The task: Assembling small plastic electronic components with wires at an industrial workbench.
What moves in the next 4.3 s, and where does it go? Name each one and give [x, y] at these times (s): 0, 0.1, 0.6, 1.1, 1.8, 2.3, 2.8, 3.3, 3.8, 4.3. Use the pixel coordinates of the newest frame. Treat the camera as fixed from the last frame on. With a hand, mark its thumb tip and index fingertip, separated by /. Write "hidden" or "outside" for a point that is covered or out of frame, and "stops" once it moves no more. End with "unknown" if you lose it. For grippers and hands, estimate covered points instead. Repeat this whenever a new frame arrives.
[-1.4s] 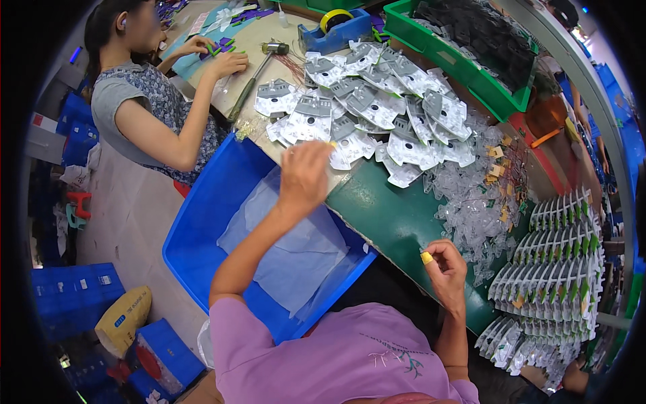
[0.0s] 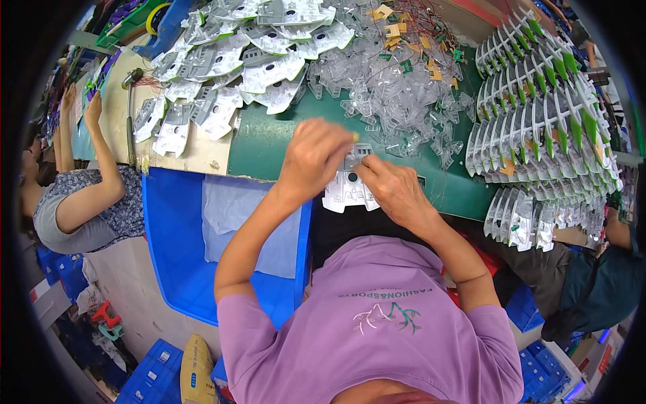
white and grey plastic housing: [350, 182] [352, 183] [356, 184] [359, 184] [362, 188] [366, 187] [370, 184] [369, 184] [446, 214] [539, 216]
small green circuit board with wires: [420, 182] [421, 183] [428, 185] [428, 178] hidden hidden [363, 202] [358, 206] [431, 241] hidden
small clear plastic piece: hidden [368, 116] [348, 133] [329, 150] [363, 158] hidden hidden hidden hidden hidden
left hand: [351, 155]/[352, 144] [358, 123]/[362, 112] [315, 166]/[325, 145] [316, 176]/[323, 159] [353, 186]/[357, 171] [351, 182]/[374, 153] [355, 182]/[370, 149] [349, 181]/[366, 146] [344, 159]/[353, 138] [388, 181]/[396, 176]
right hand: [371, 182]/[366, 174] [373, 183]/[366, 175] [379, 186]/[371, 176] [382, 181]/[371, 171] [380, 176]/[379, 172] [397, 190]/[387, 177] [380, 208]/[373, 198] [400, 207]/[397, 193] [472, 236]/[484, 227] [550, 244]/[555, 240]

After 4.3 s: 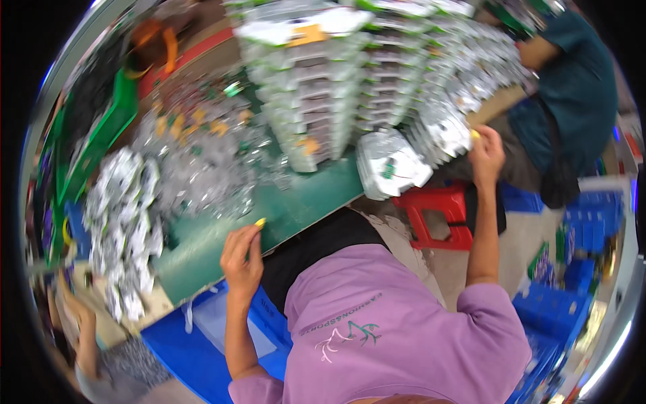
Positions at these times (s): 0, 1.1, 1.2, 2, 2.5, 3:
small green circuit board with wires: hidden [201, 204] [203, 206] [225, 223] [217, 218] [248, 202]
left hand: [259, 232]/[259, 225] [213, 238]/[206, 228] [210, 235]/[202, 222] [232, 231]/[219, 221] [201, 206]/[195, 189] [142, 181]/[137, 175]
right hand: [479, 140]/[480, 131] [206, 191]/[197, 188] [209, 197]/[200, 194] [236, 225]/[229, 220] [231, 212]/[227, 208] [262, 199]/[259, 196]

